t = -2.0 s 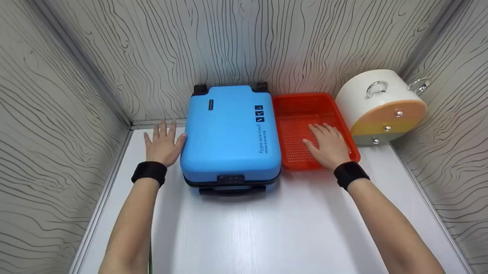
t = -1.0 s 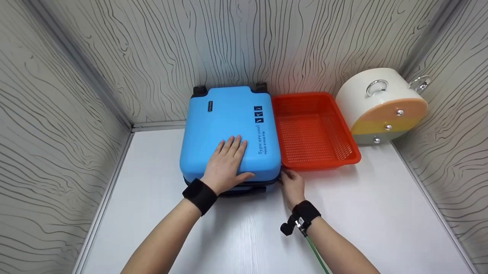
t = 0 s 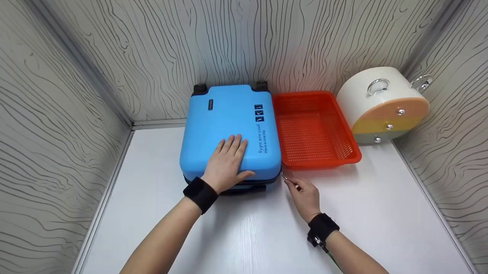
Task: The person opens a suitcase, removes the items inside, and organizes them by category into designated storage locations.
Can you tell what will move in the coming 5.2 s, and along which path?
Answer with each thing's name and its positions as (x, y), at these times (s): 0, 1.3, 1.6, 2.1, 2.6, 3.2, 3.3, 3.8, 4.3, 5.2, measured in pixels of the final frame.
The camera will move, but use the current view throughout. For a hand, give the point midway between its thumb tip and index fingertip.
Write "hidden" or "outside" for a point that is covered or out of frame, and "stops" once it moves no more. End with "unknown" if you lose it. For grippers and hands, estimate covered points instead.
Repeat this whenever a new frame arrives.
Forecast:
right hand: (291, 188) (259, 200) (242, 203) (271, 173) (263, 164) (263, 164) unknown

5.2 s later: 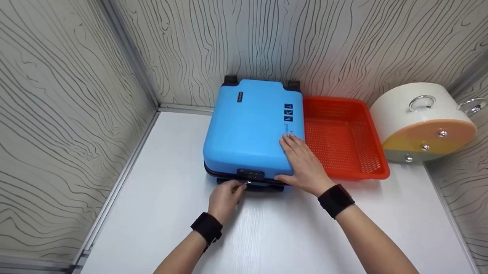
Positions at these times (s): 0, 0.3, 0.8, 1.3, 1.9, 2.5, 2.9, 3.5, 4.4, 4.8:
left hand: (252, 193) (247, 193) (232, 190) (213, 185) (205, 169) (207, 156) (208, 151) (209, 128) (237, 161) (234, 164)

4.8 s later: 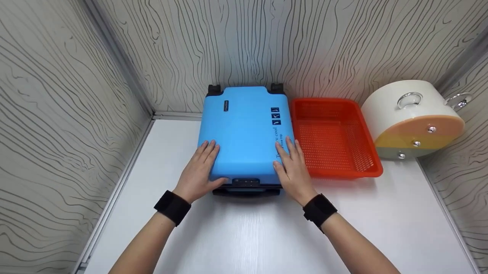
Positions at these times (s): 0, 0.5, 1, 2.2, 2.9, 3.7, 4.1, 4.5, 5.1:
blue hard-shell suitcase: (245, 141) (243, 143) (235, 147) (224, 143) (230, 137) (232, 137) (236, 131) stops
left hand: (228, 169) (227, 173) (227, 183) (247, 184) (258, 170) (194, 149) (206, 150) (210, 148) (257, 179)
right hand: (282, 158) (281, 161) (279, 159) (282, 133) (263, 159) (263, 164) (277, 154) (281, 149) unknown

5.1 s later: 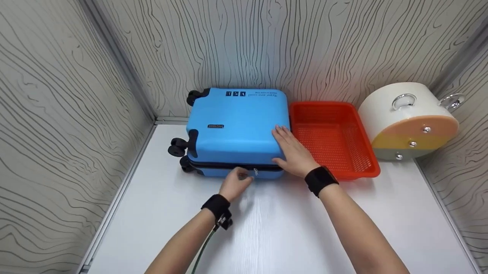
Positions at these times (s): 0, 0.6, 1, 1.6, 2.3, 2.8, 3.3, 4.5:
left hand: (257, 181) (265, 180) (259, 179) (258, 179) (259, 181) (251, 181) (232, 180) (192, 170)

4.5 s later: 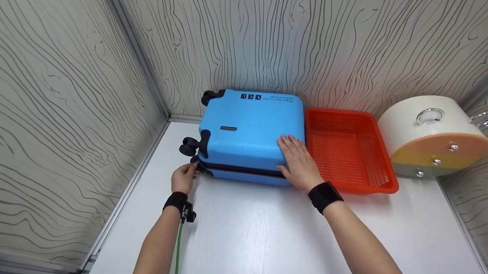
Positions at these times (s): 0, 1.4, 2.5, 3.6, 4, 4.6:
left hand: (202, 171) (197, 163) (175, 135) (235, 159) (239, 162) (249, 162)

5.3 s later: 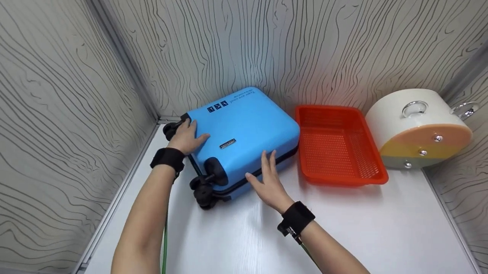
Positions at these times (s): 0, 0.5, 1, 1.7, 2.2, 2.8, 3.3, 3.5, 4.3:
left hand: (208, 133) (204, 140) (214, 158) (242, 162) (248, 167) (278, 196) (275, 197) (274, 196) (267, 195)
right hand: (263, 167) (265, 157) (273, 142) (288, 138) (268, 154) unknown

